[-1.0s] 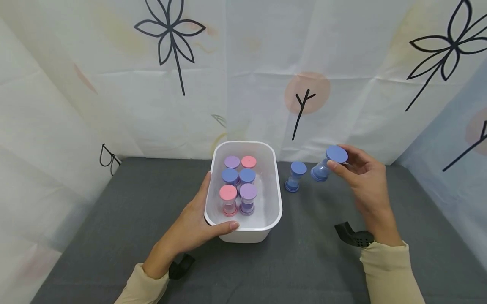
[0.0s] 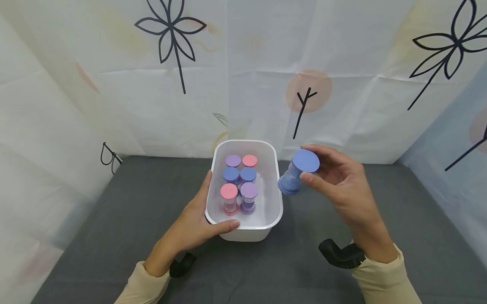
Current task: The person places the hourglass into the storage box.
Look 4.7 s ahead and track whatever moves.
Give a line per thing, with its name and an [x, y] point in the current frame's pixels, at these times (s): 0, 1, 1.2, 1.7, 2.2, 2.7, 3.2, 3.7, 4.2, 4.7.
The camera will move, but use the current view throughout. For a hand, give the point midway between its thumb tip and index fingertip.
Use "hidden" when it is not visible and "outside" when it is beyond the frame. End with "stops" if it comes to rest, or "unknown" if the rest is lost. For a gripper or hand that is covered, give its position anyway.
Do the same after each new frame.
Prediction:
blue hourglass: [298, 172] [245, 186] [239, 190] [232, 200] [229, 207] [227, 212] stops
right hand: [302, 163] [240, 178] [233, 184] [225, 195] [222, 204] [223, 212] [227, 213] [227, 215] [228, 209] [256, 180]

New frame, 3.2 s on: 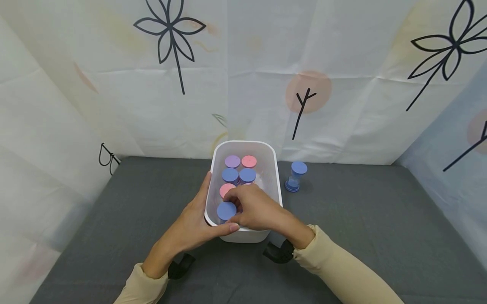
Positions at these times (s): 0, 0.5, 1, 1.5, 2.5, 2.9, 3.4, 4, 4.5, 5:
blue hourglass: [295, 177] [295, 177] [295, 177] [295, 177] [295, 177] [295, 177] [301, 179] [314, 168] [315, 168] [267, 197]
right hand: [226, 214] [226, 216] [228, 210] [256, 180] [299, 167] [296, 168] [297, 169] [306, 155] [296, 153] [256, 185]

